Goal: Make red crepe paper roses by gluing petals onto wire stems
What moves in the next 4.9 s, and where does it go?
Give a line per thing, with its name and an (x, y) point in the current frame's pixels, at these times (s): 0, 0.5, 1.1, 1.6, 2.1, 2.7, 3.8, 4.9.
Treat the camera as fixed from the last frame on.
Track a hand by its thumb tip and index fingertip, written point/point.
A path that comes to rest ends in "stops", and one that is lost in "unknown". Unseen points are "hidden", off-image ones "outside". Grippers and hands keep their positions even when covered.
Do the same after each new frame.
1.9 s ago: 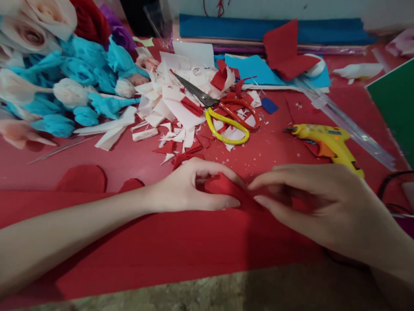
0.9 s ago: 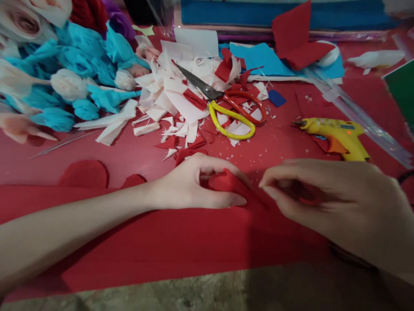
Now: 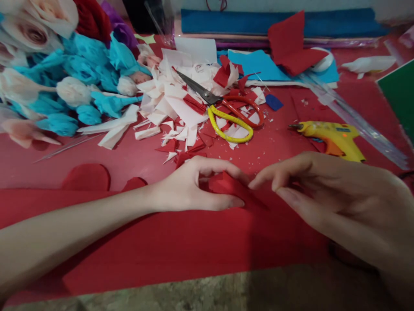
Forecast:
left hand: (238, 206)/(249, 188) (238, 206)/(250, 188) (239, 204)/(248, 192) (242, 198)/(245, 187) stops
right hand: (274, 187)/(268, 188) (284, 192)/(277, 190) (290, 199)/(281, 197) (282, 227)/(272, 212) (293, 213)/(288, 210) (277, 207)/(272, 210) (284, 189)/(276, 189) (280, 199)/(276, 205)

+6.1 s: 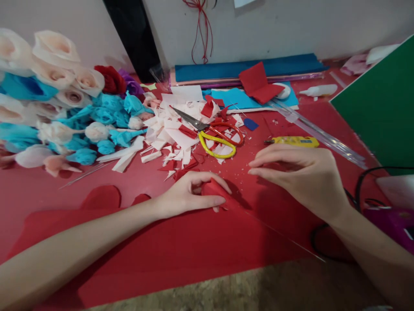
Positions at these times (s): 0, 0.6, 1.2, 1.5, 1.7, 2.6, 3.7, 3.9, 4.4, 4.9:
right hand: (251, 170)/(255, 171) (253, 164)/(250, 167) (252, 174)/(260, 167) (252, 175)/(266, 174) (255, 168)/(261, 174) (250, 176)/(274, 173) (250, 167)/(253, 163) (249, 171)/(253, 165) (253, 157)/(244, 153) (254, 162)/(252, 174)

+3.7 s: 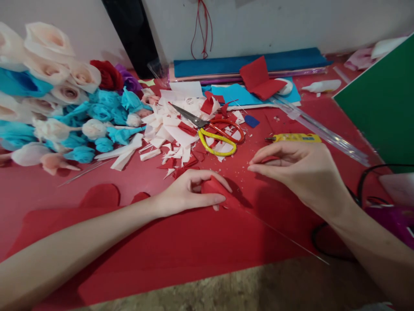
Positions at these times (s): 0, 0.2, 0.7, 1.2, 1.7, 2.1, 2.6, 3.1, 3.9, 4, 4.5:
red crepe paper rose on wire stem: (217, 191) (217, 191) (218, 191) (218, 193) (215, 173) (222, 158) (221, 167) (237, 145) (239, 144) (241, 142) (243, 137)
left hand: (226, 199)/(229, 192) (226, 200)/(228, 192) (226, 200)/(229, 192) (228, 201)/(231, 193) (220, 177)/(221, 172) (216, 186)/(221, 162) (226, 196)/(230, 190) (232, 213)/(236, 196) (224, 191)/(226, 195) (220, 178)/(219, 184) (191, 150)/(205, 133)
right hand: (251, 165)/(254, 161) (250, 169)/(255, 162) (254, 155)/(245, 151) (256, 160)/(253, 172) (247, 188)/(237, 200) (247, 199)/(238, 208) (234, 213)/(232, 228) (235, 210)/(236, 210) (236, 204)/(239, 207) (241, 193)/(242, 206) (244, 172)/(241, 191)

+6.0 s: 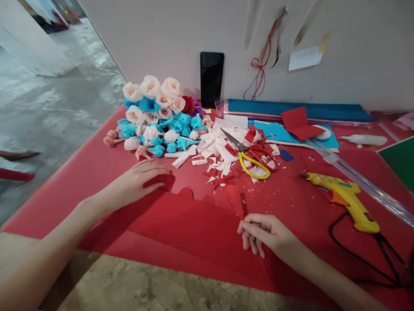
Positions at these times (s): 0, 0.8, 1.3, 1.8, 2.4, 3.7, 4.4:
red crepe paper rose on wire stem: (237, 200) (234, 200) (287, 214) (311, 214) (323, 191) (287, 206) (285, 207)
red crepe paper petal: (164, 181) (163, 183) hidden hidden (301, 181) (292, 194) (286, 191)
left hand: (158, 178)/(170, 178) (158, 173)/(164, 175) (196, 164)/(202, 156) (256, 181)/(273, 169) (284, 211)/(296, 203) (285, 226)/(306, 208) (289, 232)/(304, 216)
right hand: (240, 222)/(239, 234) (240, 224)/(241, 236) (266, 231)/(258, 231) (275, 220)/(263, 218) (283, 215)/(277, 227) (269, 230)/(267, 201) (273, 224)/(279, 227)

